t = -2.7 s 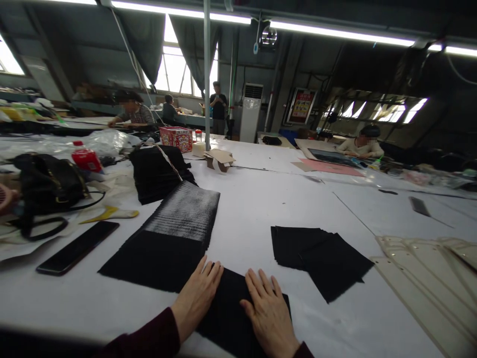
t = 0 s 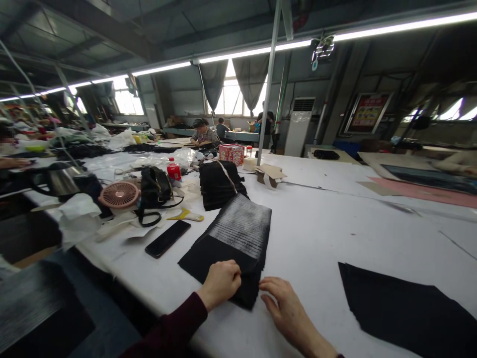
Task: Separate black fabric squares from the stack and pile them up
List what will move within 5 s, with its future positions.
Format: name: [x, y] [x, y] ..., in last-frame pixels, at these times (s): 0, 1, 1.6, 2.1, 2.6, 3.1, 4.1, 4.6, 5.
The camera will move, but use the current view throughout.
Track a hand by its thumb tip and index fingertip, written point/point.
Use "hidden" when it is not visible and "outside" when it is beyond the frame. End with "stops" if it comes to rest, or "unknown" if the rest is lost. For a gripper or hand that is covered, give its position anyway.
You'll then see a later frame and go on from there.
black fabric square: [233, 247] hidden outside [291, 352] [286, 342] [287, 338] [284, 339] [288, 352] outside
right hand: [267, 295]/[257, 290] [251, 269]/[249, 280] [309, 316]/[308, 314] [298, 304]/[290, 292] [295, 308]/[284, 290] [294, 309]/[282, 292] [292, 306]/[281, 290] [298, 307]/[287, 291] [307, 316]/[295, 304]

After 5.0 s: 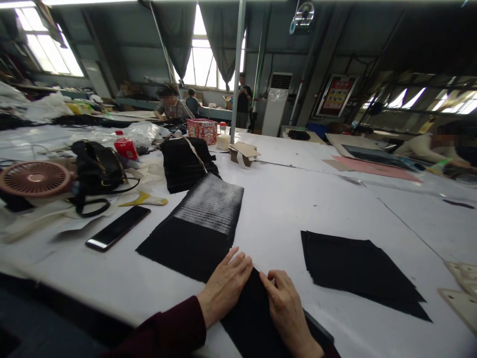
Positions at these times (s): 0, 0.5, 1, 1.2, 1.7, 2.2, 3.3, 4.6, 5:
black fabric square: [257, 320] [265, 328] [270, 338] [272, 341] [273, 345] [285, 354] [286, 356] stops
left hand: [247, 276]/[255, 266] [252, 282]/[260, 269] [256, 289]/[266, 274] [255, 291]/[270, 277] [268, 305]/[278, 287] [274, 310]/[287, 295] [296, 333]/[309, 317] [316, 354]/[328, 337] [318, 357]/[335, 342]
right hand: [269, 284]/[259, 275] [276, 291]/[264, 280] [287, 303]/[274, 289] [291, 307]/[278, 291] [301, 320]/[285, 302] [311, 326]/[294, 307] [334, 353]/[315, 329] outside/[328, 344] outside/[335, 350]

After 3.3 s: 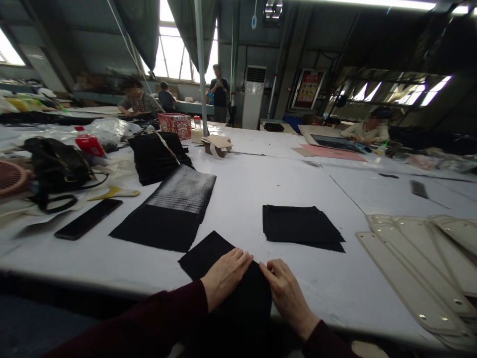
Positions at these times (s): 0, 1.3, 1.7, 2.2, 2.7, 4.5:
left hand: [244, 269]/[254, 258] [256, 279]/[267, 267] [258, 280]/[271, 270] [258, 281]/[271, 269] [244, 271]/[255, 261] [225, 224]/[223, 215]
right hand: [268, 275]/[257, 263] [278, 284]/[266, 271] [279, 286]/[270, 274] [289, 289]/[276, 281] [271, 284]/[256, 261] unknown

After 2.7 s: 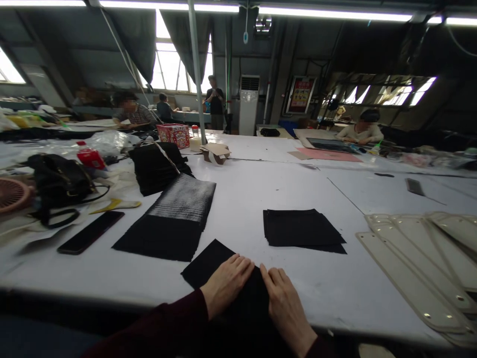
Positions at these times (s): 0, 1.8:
left hand: [248, 278]/[258, 266] [226, 231]/[224, 222]

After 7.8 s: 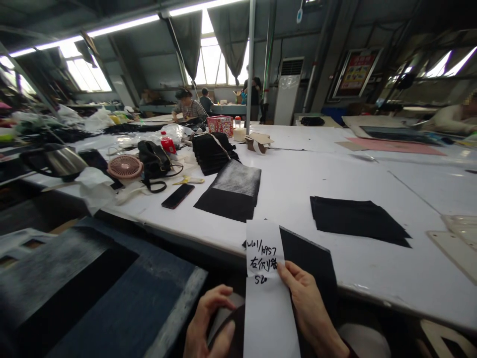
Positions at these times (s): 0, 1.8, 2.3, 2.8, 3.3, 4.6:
black fabric square: [306, 268] [306, 268] [306, 268] [287, 256] [282, 256] [273, 249]
white handwritten paper note: [267, 283] [233, 273] [190, 225] [163, 194] stops

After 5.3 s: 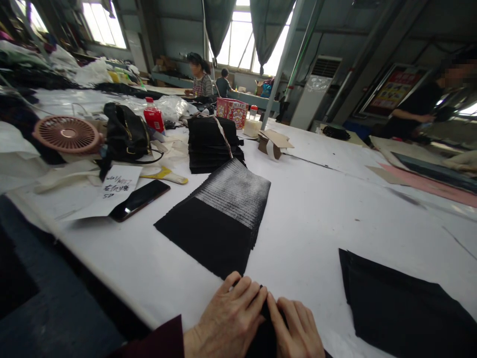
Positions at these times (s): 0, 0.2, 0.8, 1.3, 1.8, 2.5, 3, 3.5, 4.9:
black fabric square: [265, 338] [264, 338] [264, 341] [259, 347] [264, 350] [260, 349] [259, 355] [258, 357] [270, 355]
left hand: [266, 316]/[271, 295] [264, 317]/[271, 297] [263, 312]/[270, 296] [267, 317]/[278, 295] [270, 321]/[282, 305] [275, 331]/[286, 310] [280, 337]/[298, 321] [284, 347]/[315, 338] outside
right hand: [279, 320]/[266, 296] [279, 319]/[265, 295] [278, 319]/[267, 296] [286, 318]/[271, 295] [297, 329]/[282, 310] [307, 341]/[289, 319] outside/[307, 344] outside outside

